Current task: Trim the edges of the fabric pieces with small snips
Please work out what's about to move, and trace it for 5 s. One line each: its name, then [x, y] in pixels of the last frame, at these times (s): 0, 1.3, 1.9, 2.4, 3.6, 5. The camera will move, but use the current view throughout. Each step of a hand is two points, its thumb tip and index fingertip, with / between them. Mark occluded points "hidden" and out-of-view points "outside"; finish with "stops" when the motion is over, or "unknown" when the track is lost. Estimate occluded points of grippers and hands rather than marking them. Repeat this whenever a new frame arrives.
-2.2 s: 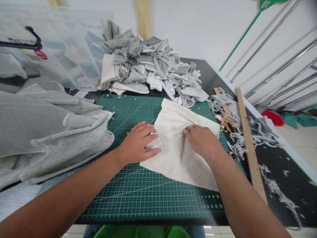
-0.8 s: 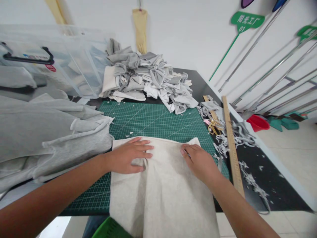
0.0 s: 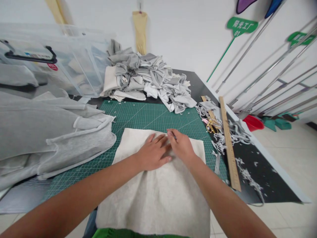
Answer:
cream fabric piece: [158, 176] [159, 170] [159, 166] [159, 167] stops
small metal thread snips: [174, 136] [172, 125] [169, 130] [169, 132] [167, 130] [166, 130]
left hand: [172, 160]/[174, 146] [172, 149]/[170, 140] [172, 148]/[172, 137] [172, 149]/[172, 139] [172, 149]/[172, 139] [171, 149]/[169, 139]
right hand: [171, 132]/[168, 130] [170, 125]/[169, 128] [168, 127]/[172, 134] [167, 128]/[172, 133] [164, 128]/[170, 133] [163, 128]/[169, 132]

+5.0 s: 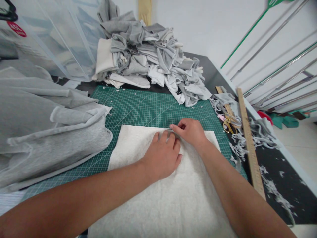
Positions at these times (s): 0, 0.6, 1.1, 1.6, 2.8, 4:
cream fabric piece: [165, 180] [165, 179] [165, 178] [164, 176] [164, 177] [165, 173]

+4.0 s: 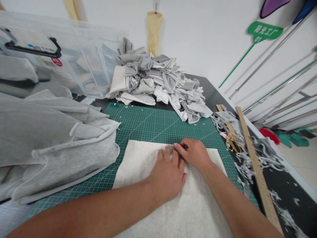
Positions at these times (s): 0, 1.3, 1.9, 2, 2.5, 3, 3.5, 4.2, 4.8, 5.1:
small metal thread snips: [179, 146] [175, 145] [174, 145] [174, 145] [174, 146] [174, 144] [175, 143] [174, 140] [174, 144] [173, 144]
right hand: [176, 144]/[181, 149] [171, 143]/[177, 148] [171, 142]/[177, 147] [171, 142]/[177, 147] [171, 143]/[176, 148] [170, 141]/[176, 147] [171, 140]/[177, 147] [173, 137]/[179, 146] [171, 140]/[178, 148] [170, 141]/[178, 147]

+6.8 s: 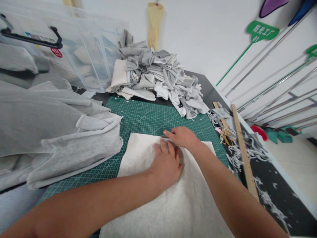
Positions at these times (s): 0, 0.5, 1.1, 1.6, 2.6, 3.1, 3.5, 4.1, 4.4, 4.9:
cream fabric piece: [169, 186] [171, 183] [171, 182] stops
left hand: [182, 164]/[177, 147] [182, 163]/[177, 146] [175, 163]/[174, 149] stops

